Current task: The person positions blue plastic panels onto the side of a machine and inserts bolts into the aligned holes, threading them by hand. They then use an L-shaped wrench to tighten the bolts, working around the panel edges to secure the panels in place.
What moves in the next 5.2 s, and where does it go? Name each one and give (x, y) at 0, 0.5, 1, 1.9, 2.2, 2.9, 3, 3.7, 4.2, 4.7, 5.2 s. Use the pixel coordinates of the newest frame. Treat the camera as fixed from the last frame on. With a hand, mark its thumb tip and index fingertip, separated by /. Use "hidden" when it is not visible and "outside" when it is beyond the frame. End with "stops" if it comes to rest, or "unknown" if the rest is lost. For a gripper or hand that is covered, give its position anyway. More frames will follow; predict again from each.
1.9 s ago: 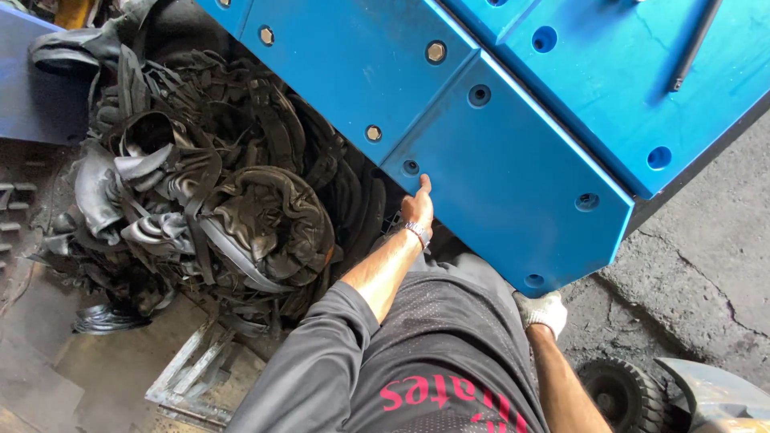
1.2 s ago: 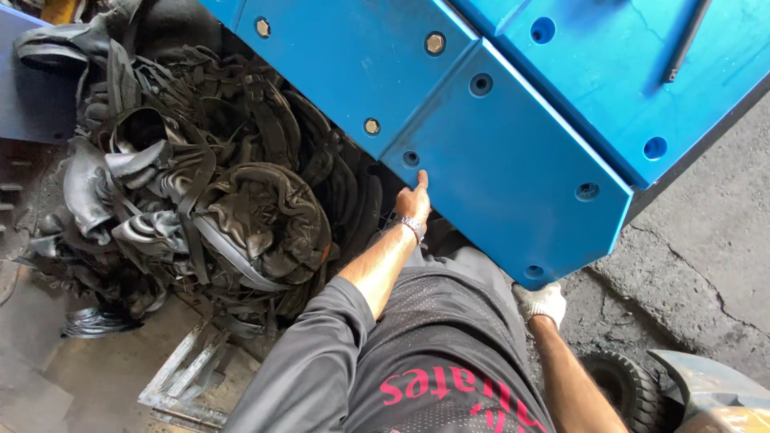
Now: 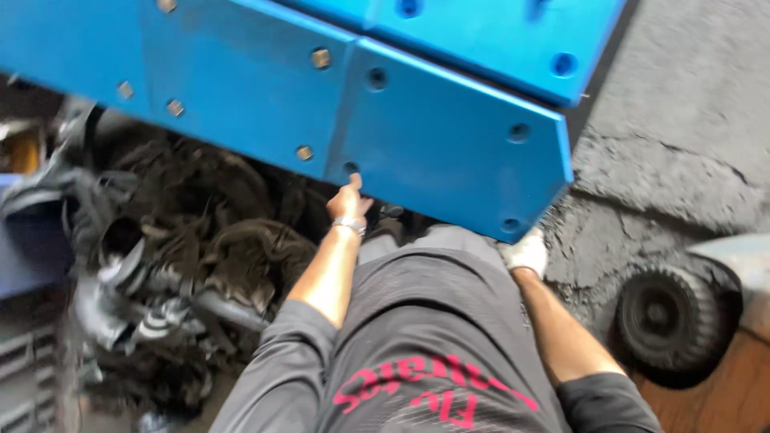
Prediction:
blue plastic panel with cut corners: (448, 138) (436, 148) (437, 150) (434, 132) (430, 127) (441, 115) (435, 115) (401, 157) (414, 146) stops
silver hex bolt: hidden hidden hidden outside outside outside outside outside (525, 116) (516, 122) (504, 109)
left hand: (357, 171)/(361, 184) (351, 174)/(352, 183) (355, 177)/(352, 185) (507, 127)/(500, 121) (496, 118)/(485, 111) (536, 192)/(572, 191) (537, 184)/(552, 176) outside (456, 152)/(456, 149) (479, 155)/(479, 150) (407, 171)/(413, 177)
right hand: (498, 239)/(527, 231) (531, 182)/(538, 180) (538, 134)/(539, 143) (565, 136)/(558, 140) (563, 147)/(555, 148) (608, 164)/(598, 170) (607, 165)/(596, 170) (508, 153)/(502, 154) (469, 163)/(467, 155) (484, 150)/(498, 148) (474, 144)/(486, 145)

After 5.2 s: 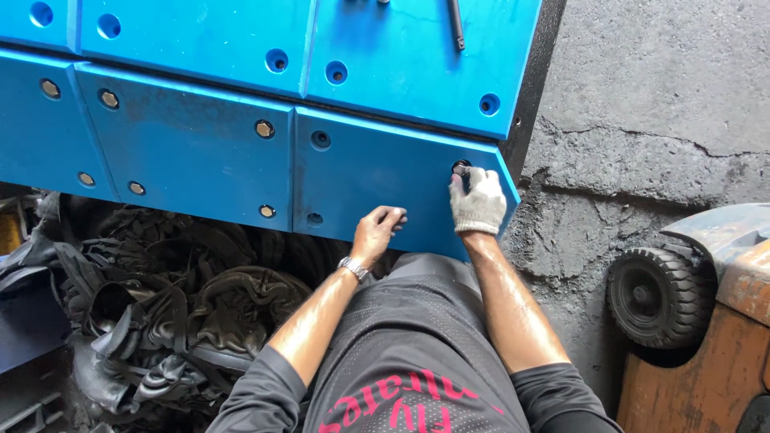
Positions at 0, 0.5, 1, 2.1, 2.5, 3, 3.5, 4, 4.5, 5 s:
blue plastic panel with cut corners: (397, 183) (399, 183) (400, 181) (412, 180) (411, 176) (412, 171) stops
silver hex bolt: (461, 170) (458, 167) (459, 168) (470, 172) (467, 169) (452, 163) (456, 161) (459, 162) (467, 160) (472, 159)
left hand: (398, 210)/(405, 214) (380, 218)/(387, 222) (383, 220)/(387, 224) (365, 218)/(372, 220) (365, 227)/(372, 230) (362, 225)/(371, 227) (359, 227)/(367, 229) (359, 228)/(367, 231) (357, 230)/(364, 233) (358, 224)/(365, 226)
right hand: (455, 177)/(467, 176) (458, 175)/(470, 172) (459, 173)/(469, 176) (473, 169)/(487, 172) (489, 164)/(488, 159) (473, 152)/(494, 156) (475, 155)/(500, 157) (475, 153)/(497, 161) (479, 154)/(499, 160) (483, 154)/(501, 150)

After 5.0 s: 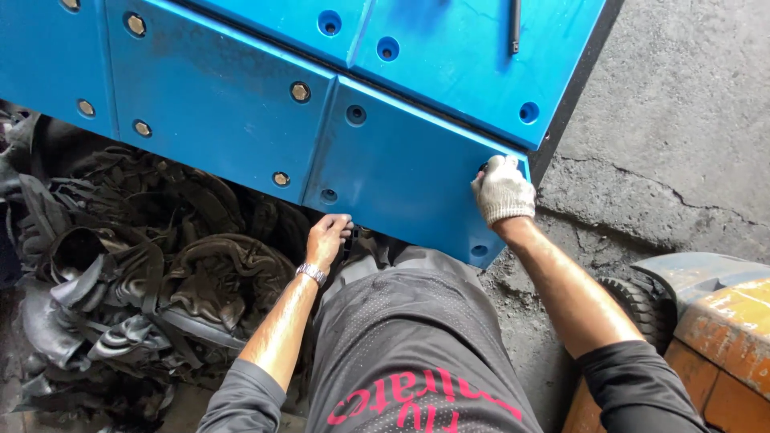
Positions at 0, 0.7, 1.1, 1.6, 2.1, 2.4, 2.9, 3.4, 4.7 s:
silver hex bolt: hidden outside (335, 59) (348, 126) (351, 123) (351, 119) (350, 118) (352, 116) (349, 111)
left hand: (344, 215)/(350, 218) outside (350, 56)/(344, 61) (352, 127)/(344, 122) (357, 124)/(350, 119) (358, 122)/(351, 121) (358, 122)/(352, 117) (356, 124)/(352, 114) (351, 119)/(354, 112)
right hand: (480, 168)/(497, 167) (485, 185)/(499, 189) (489, 184)/(496, 187) (486, 180)/(497, 183) (486, 180)/(497, 182) stops

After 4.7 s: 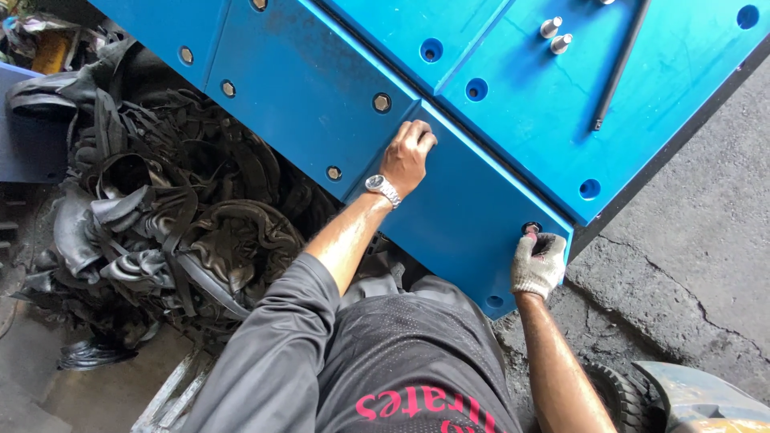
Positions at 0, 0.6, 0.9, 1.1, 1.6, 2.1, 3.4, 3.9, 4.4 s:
silver hex bolt: (550, 26) (550, 26) (550, 26) (550, 26) (549, 29) (399, 106) (379, 193) stops
left hand: (424, 143)/(429, 137) (423, 148)/(431, 143) (422, 147)/(429, 143) (427, 148)/(428, 144) (544, 48)/(545, 22) (413, 108)/(407, 112) (390, 189)/(385, 187) (390, 191)/(383, 185) (383, 193)/(384, 188)
right hand: (531, 237)/(540, 242) (528, 239)/(537, 244) (530, 238)/(538, 243) (531, 237)/(540, 242) (535, 239)/(542, 244) (522, 233)/(534, 235) (518, 235)/(529, 238) (508, 238)/(519, 240) (507, 236)/(517, 240)

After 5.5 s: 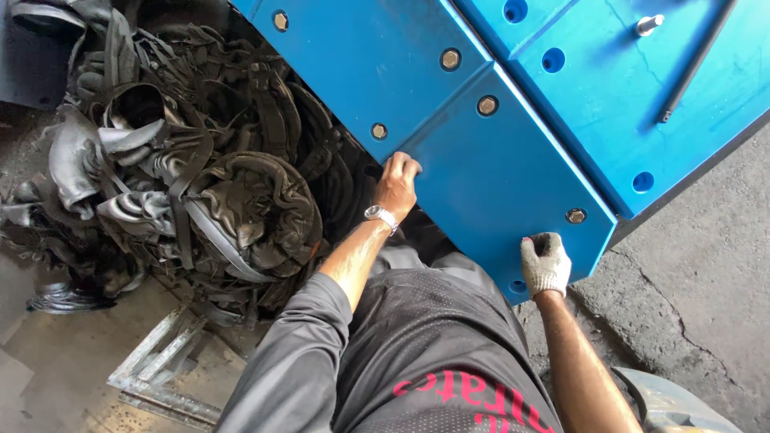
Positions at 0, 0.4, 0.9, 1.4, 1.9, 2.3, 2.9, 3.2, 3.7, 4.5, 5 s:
silver hex bolt: (648, 24) (648, 24) (648, 24) (648, 24) (648, 24) (648, 24) (631, 66) (704, 273) (615, 327) (584, 274) (586, 269)
left hand: (413, 173)/(415, 169) (417, 172)/(416, 166) (412, 169)/(412, 166) (421, 169)/(418, 164) (416, 166)/(421, 165) (447, 174)/(453, 169) (599, 71)/(596, 62) (632, 242)/(628, 240) (580, 312)/(568, 300) (523, 231)/(503, 232) (516, 226)/(499, 226)
right hand: (526, 239)/(534, 243) (525, 240)/(534, 244) (522, 242)/(529, 246) (520, 239)/(529, 243) (521, 244)/(525, 248) (557, 271)/(564, 280) (539, 290)/(534, 298) (599, 293)/(595, 279) (566, 314)/(562, 305) (551, 260)/(554, 258) (552, 253)/(555, 255)

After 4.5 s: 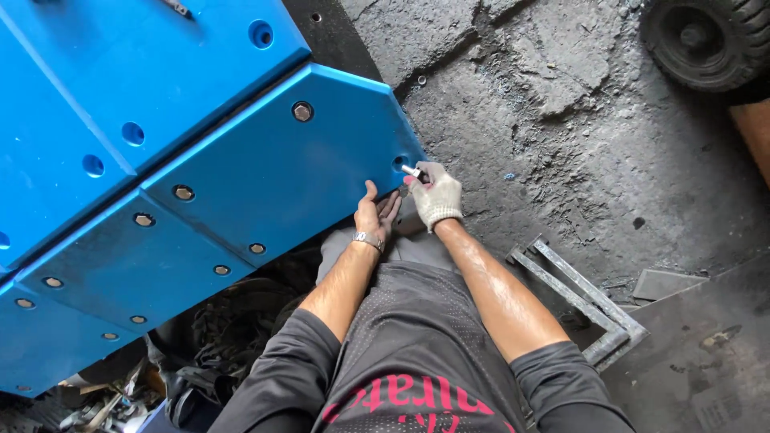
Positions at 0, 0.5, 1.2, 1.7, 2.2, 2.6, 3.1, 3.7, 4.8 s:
silver hex bolt: (411, 172) (404, 167) (406, 163) (403, 156) (399, 160) (399, 156) (394, 149) (404, 162) (391, 148)
left hand: (368, 180)/(381, 188) (364, 180)/(377, 185) (367, 180)/(380, 185) (366, 174)/(383, 180) (363, 172)/(376, 184) (363, 164)/(376, 177) (362, 166)/(377, 179) (358, 166)/(375, 178) (351, 170)/(372, 179)
right hand: (408, 178)/(420, 166) (397, 174)/(411, 165) (401, 174)/(413, 165) (399, 155)/(408, 162) (407, 152)/(409, 172) (407, 149)/(404, 169) (397, 144)/(412, 164) (394, 170)/(409, 173) (386, 150)/(402, 158)

